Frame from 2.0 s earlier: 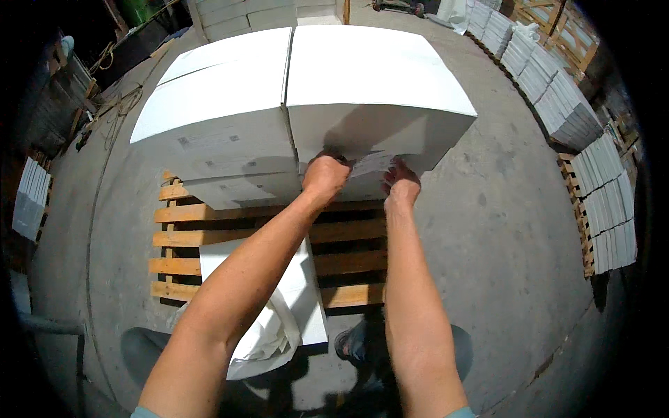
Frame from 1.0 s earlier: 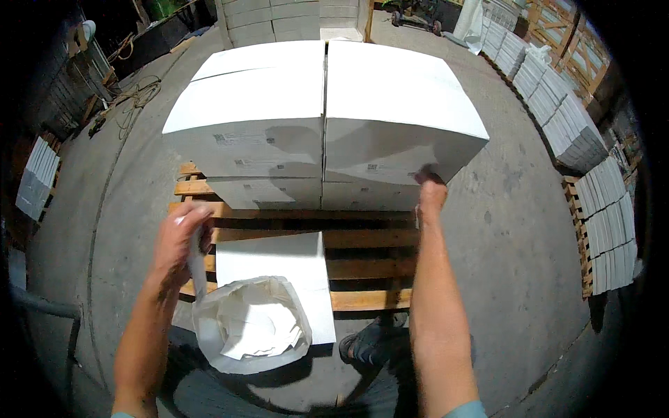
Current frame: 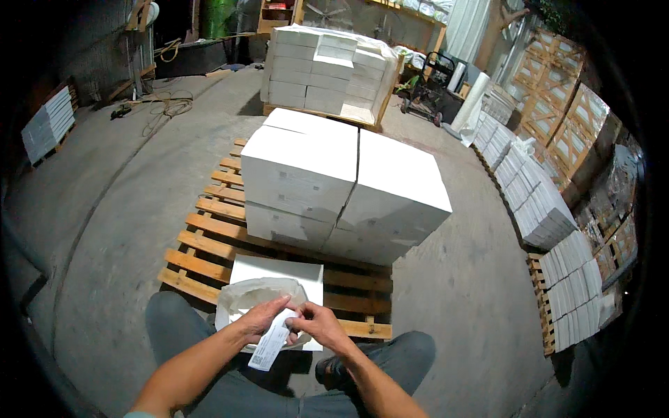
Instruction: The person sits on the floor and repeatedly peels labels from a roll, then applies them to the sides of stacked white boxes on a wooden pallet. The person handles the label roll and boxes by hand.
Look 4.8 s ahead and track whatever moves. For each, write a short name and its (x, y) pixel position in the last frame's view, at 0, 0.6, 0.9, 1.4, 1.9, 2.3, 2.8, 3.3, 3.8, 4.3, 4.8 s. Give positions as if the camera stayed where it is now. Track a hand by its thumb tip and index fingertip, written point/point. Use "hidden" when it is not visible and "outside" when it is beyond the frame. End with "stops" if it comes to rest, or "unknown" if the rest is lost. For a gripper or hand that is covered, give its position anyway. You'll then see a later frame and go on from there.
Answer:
stack of white labels: (272, 341) (282, 328) (287, 329) (282, 334) (285, 333) (277, 337) (272, 338) (263, 338) (261, 342) (278, 342) (278, 338)
white QR code label: hidden hidden hidden hidden hidden (308, 315) (298, 326) stops
left hand: (283, 295)/(299, 315) (295, 304)/(308, 305) (300, 306)/(313, 308) (301, 308)/(316, 309) (296, 298)/(312, 317) (297, 294)/(311, 300) (304, 304)/(311, 304) (304, 307)/(307, 308) stops
right hand: (291, 317)/(294, 319) (316, 313)/(311, 312) outside (309, 313)/(314, 309) (312, 307)/(310, 309) (333, 294)/(326, 295) (324, 299)/(316, 299) (319, 304)/(315, 305) stops

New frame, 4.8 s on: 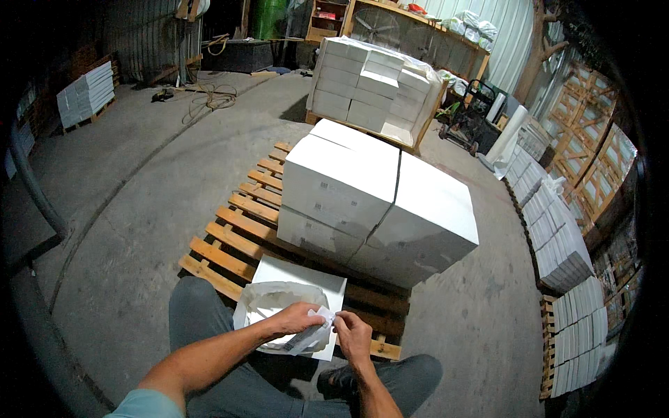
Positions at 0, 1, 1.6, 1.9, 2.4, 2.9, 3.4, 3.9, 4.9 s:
stack of white labels: (295, 341) (294, 332) (271, 334) (282, 336) (304, 340) (319, 334) hidden hidden (387, 208)
white QR code label: (311, 333) (328, 331) (364, 304) (422, 306) (423, 315) (438, 305) (466, 259) (458, 233) (456, 227)
left hand: (323, 319)/(324, 318) (326, 310)/(329, 318) (308, 305)/(306, 307) (290, 306)/(288, 301) (360, 299)/(348, 306) (371, 305)/(365, 304) (410, 250)/(404, 251) (410, 225)/(404, 223) (392, 224)/(384, 220)
right hand: (337, 318)/(338, 316) (340, 314)/(340, 314) (376, 303)/(375, 303) (430, 306)/(425, 306) (405, 302)/(406, 303) (429, 297)/(427, 299) (448, 267)/(443, 269) (438, 246)/(435, 249) (405, 221)/(399, 224)

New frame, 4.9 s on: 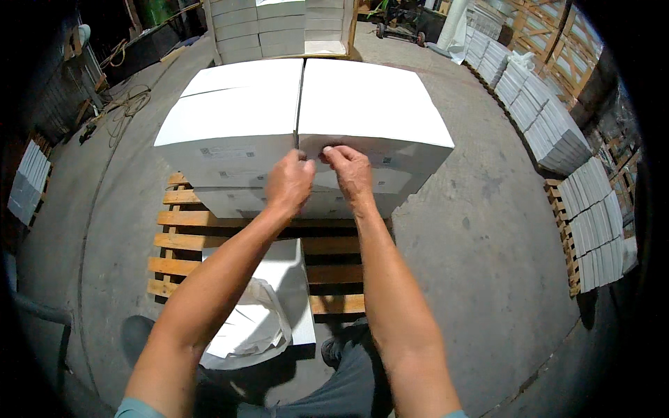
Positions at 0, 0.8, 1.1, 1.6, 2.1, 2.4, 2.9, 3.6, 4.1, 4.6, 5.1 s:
stack of white labels: (296, 141) (196, 303) (199, 301) (223, 320) (228, 327) (238, 356) (244, 361) (237, 362) (227, 367) stops
white QR code label: (370, 159) (363, 155) (353, 160) stops
white QR code label: hidden hidden hidden hidden hidden hidden hidden (261, 345) (251, 353) (249, 355) (246, 354)
left hand: (310, 161)/(301, 158) (203, 262)/(209, 264) (206, 264)/(215, 268) (217, 269)/(240, 280) (205, 271)/(241, 285) (223, 304)/(259, 318) (242, 319)/(270, 335) (250, 318)/(268, 319) (249, 328)/(264, 323) (251, 334)/(262, 328) (252, 333)/(262, 329)
right hand: (328, 150)/(325, 155) (333, 156)/(327, 162) (339, 165)/(339, 175) (292, 201)/(288, 199) unknown

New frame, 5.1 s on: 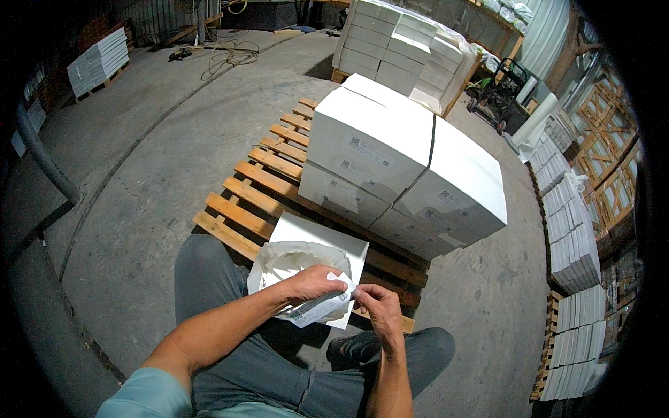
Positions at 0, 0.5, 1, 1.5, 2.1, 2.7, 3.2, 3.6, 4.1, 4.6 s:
stack of white labels: (293, 310) (304, 313) (285, 308) (295, 310) (295, 308) (292, 305) (290, 302) (286, 300) (281, 297) (291, 284)
white QR code label: (322, 305) (330, 301) (318, 300) (325, 301) (354, 318) (438, 288) (345, 300) (344, 295) (342, 279) (361, 262)
white label backing paper: hidden hidden hidden hidden (333, 278) (314, 268) hidden hidden hidden hidden
left hand: (344, 287)/(345, 290) (345, 290)/(343, 286) (341, 277)/(344, 281) (346, 273)/(345, 282) (345, 286)/(344, 287) (299, 250)/(294, 243) (346, 280)/(341, 282) (340, 282)/(336, 279) (330, 259)/(329, 265) (331, 245)/(330, 253)
right hand: (357, 291)/(354, 292) (351, 291)/(355, 290) (359, 286)/(361, 282) (362, 285)/(359, 284) (353, 285)/(350, 287) (454, 289)/(450, 285) (362, 292)/(367, 288) (346, 294)/(357, 279) (356, 294)/(363, 290) (385, 277)/(381, 280)

